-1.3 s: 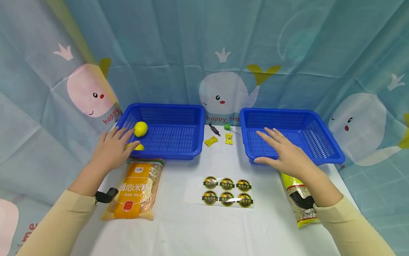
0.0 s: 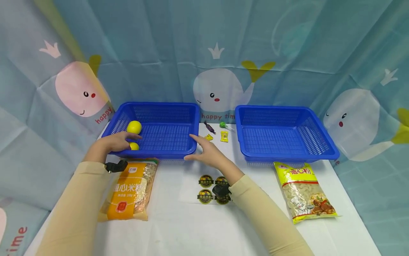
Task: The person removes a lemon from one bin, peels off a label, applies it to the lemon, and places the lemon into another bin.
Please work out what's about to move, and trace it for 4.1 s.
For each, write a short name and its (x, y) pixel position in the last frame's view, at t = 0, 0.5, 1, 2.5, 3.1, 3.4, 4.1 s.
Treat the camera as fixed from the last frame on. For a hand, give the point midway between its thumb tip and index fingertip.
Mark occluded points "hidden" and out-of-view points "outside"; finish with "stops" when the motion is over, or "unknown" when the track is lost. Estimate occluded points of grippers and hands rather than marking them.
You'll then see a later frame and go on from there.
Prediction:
yellow lemon: (133, 146) (135, 142) (133, 132) (206, 162) (216, 164) (217, 158) (216, 154)
left hand: (130, 144) (131, 141) (132, 131) (198, 160) (208, 161) (209, 155) (206, 151)

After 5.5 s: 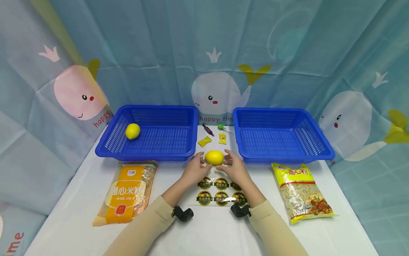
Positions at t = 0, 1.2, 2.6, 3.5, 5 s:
left hand: (203, 160) (200, 179) (201, 176) stops
right hand: (217, 159) (214, 188) (212, 180) (214, 178) (211, 163)

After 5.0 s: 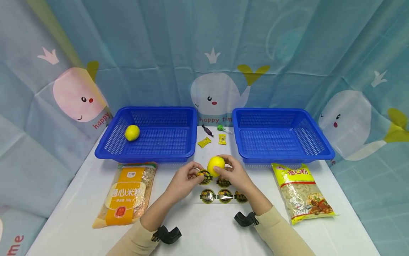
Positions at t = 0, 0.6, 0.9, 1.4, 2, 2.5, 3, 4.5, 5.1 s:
yellow lemon: (216, 166) (216, 174) stops
round black and gold sticker: (204, 177) (206, 176) (208, 176) (209, 175) (214, 172) (217, 172) (218, 172) (220, 170) (221, 170)
left hand: (199, 176) (201, 175) (202, 175) (205, 174) stops

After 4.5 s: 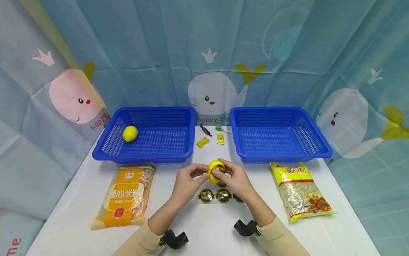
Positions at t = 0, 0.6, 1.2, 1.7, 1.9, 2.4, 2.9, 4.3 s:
left hand: (205, 174) (206, 174) (204, 169) (204, 169) (203, 169) (210, 173) (211, 172) (212, 169)
right hand: (211, 166) (211, 166) (212, 166) (216, 166) (215, 167) (217, 171) (232, 164) (322, 145)

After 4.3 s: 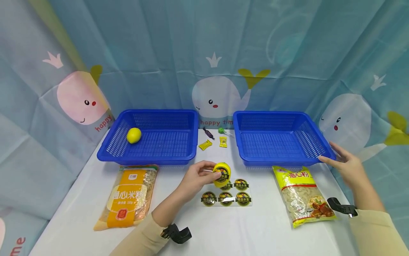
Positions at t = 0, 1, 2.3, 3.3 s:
yellow lemon: (222, 175) (246, 152) (286, 146) (286, 146)
round black and gold sticker: (222, 174) (248, 148) (289, 145) (289, 145)
left hand: (215, 171) (241, 147) (245, 147) (220, 130)
right hand: (325, 149) (323, 151) (322, 151) (277, 139)

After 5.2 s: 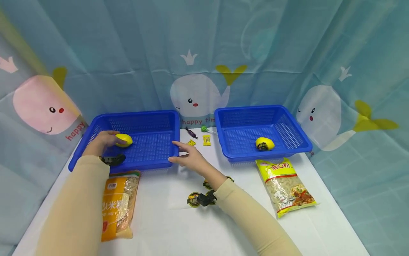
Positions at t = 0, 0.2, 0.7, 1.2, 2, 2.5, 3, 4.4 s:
yellow lemon: (123, 140) (126, 140) (128, 135) (133, 127) (156, 143) (185, 154) (198, 160) (203, 163)
left hand: (115, 139) (117, 140) (120, 132) (125, 123) (149, 140) (179, 151) (190, 159) (195, 163)
right hand: (165, 150) (165, 150) (165, 151) (165, 150) (178, 146) (185, 154) (197, 162) (202, 163)

